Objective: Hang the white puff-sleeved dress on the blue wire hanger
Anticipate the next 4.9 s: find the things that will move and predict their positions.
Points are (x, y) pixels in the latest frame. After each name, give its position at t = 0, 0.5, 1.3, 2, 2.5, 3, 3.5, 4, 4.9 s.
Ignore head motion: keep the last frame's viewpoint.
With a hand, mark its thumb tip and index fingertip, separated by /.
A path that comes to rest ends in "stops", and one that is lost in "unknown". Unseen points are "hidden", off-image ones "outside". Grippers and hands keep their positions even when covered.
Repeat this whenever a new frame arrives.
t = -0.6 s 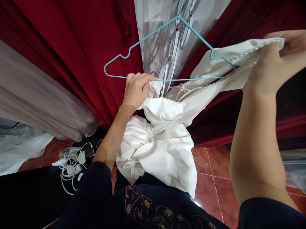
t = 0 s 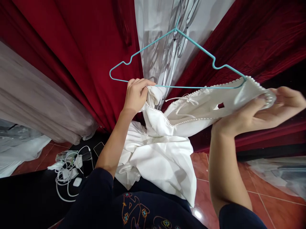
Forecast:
white puff-sleeved dress: (158, 139) (160, 141) (156, 137) (159, 135) (156, 133) (151, 137) stops
blue wire hanger: (175, 62) (179, 63) (182, 62) (177, 61) (177, 62) (175, 67) (176, 67) (175, 69) (173, 70)
left hand: (145, 89)/(155, 88) (153, 93)/(161, 89) (136, 53)/(133, 47) (158, 89)/(168, 90) (158, 90)/(170, 88) (105, 142)/(99, 137) (106, 147)/(95, 145) unknown
right hand: (268, 99)/(280, 90) (189, 92)/(184, 86) (191, 89)/(185, 88) (262, 66)/(269, 62) unknown

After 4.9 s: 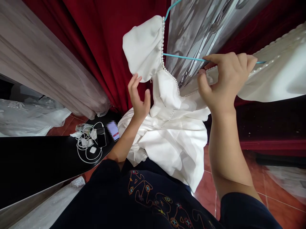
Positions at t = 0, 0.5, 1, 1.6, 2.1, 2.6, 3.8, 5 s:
white puff-sleeved dress: (166, 122) (168, 122) (166, 124) (169, 123) (172, 123) (175, 126) (171, 123) (170, 123)
blue wire hanger: (222, 28) (223, 30) (217, 29) (223, 27) (219, 26) (226, 25) (232, 26) (230, 27)
left hand: (145, 89)/(141, 78) (155, 30)/(155, 16) (137, 56)/(140, 58) (188, 63)/(198, 57) (185, 59)/(191, 58) (190, 61)/(198, 59) (142, 23)/(141, 10) (145, 28)/(151, 19)
right hand: (201, 76)/(202, 61) (198, 76)/(201, 61) (210, 67)/(203, 63) (203, 71)/(202, 58) unknown

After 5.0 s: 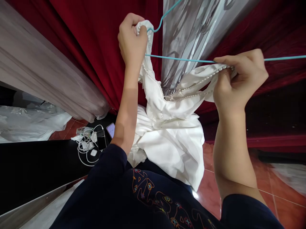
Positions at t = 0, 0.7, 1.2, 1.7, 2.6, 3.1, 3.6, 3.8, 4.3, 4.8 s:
white puff-sleeved dress: (166, 124) (168, 127) (173, 123) (172, 121) (171, 125) (168, 121) (171, 125) (173, 126) (174, 123) (174, 121)
blue wire hanger: (218, 29) (239, 18) (221, 13) (221, 15) (221, 13) (218, 14) (217, 13) (219, 9) (215, 14) (214, 12)
left hand: (138, 32)/(142, 24) (185, 64)/(196, 65) (179, 64)/(190, 66) (178, 64)/(190, 68) (167, 44)/(175, 27) (111, 25)/(122, 28) (166, 66)/(170, 66) (173, 61)/(181, 57) (172, 63)/(183, 63) (166, 63)/(177, 64)
right hand: (224, 75)/(215, 59) (225, 80)/(234, 60) unknown

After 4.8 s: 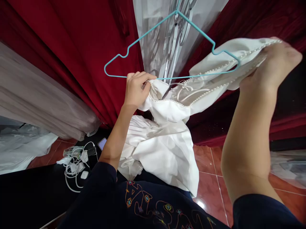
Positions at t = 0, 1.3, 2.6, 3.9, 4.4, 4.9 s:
white puff-sleeved dress: (163, 128) (158, 132) (161, 131) (156, 131) (160, 135) (161, 133)
blue wire hanger: (173, 50) (181, 50) (177, 50) (175, 51) stops
left hand: (147, 82)/(155, 82) (112, 34)/(110, 49) (158, 83)/(172, 83) (109, 70)/(110, 69) (154, 84)/(161, 80) (153, 83)/(160, 82)
right hand: (263, 52)/(261, 46) (186, 81)/(182, 79) (243, 55)/(260, 47) (172, 86)/(165, 84) (170, 91)/(163, 84) (216, 64)/(218, 53)

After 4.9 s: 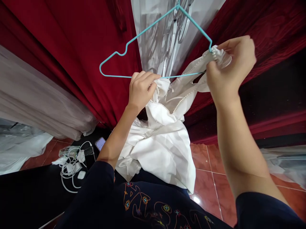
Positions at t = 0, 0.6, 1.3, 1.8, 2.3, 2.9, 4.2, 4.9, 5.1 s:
blue wire hanger: (172, 47) (170, 48) (182, 46) (180, 48) (183, 48) (179, 46) (173, 48) (173, 49) (177, 46)
left hand: (151, 82)/(158, 80) (147, 81)/(153, 82) (154, 80)/(163, 80) (113, 84)/(106, 83) unknown
right hand: (214, 64)/(216, 52) (229, 53)/(225, 53) (192, 85)/(187, 75) (189, 81)/(180, 79) (190, 80)/(180, 80) (203, 87)/(197, 78) (239, 70)/(233, 62) (166, 87)/(165, 77) (169, 83)/(166, 74)

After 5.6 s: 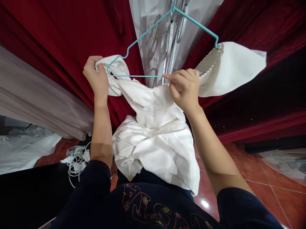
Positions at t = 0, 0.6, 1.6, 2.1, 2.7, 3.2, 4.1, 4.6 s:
blue wire hanger: (173, 47) (169, 47) (164, 47) (173, 49) (176, 47) (177, 48) (178, 47) (175, 47)
left hand: (103, 56)/(104, 61) (148, 76)/(152, 74) (143, 77)/(150, 77) (150, 82)/(158, 79) (99, 74)/(97, 76) (112, 50)/(114, 45) (153, 59)/(159, 61) (160, 79)/(170, 81)
right hand: (172, 84)/(162, 78) (179, 81)/(176, 67) (252, 58)/(247, 54) (184, 78)/(177, 79) (185, 78)/(177, 78) (185, 78)/(177, 77) (185, 77)/(177, 77) (259, 68)/(260, 67)

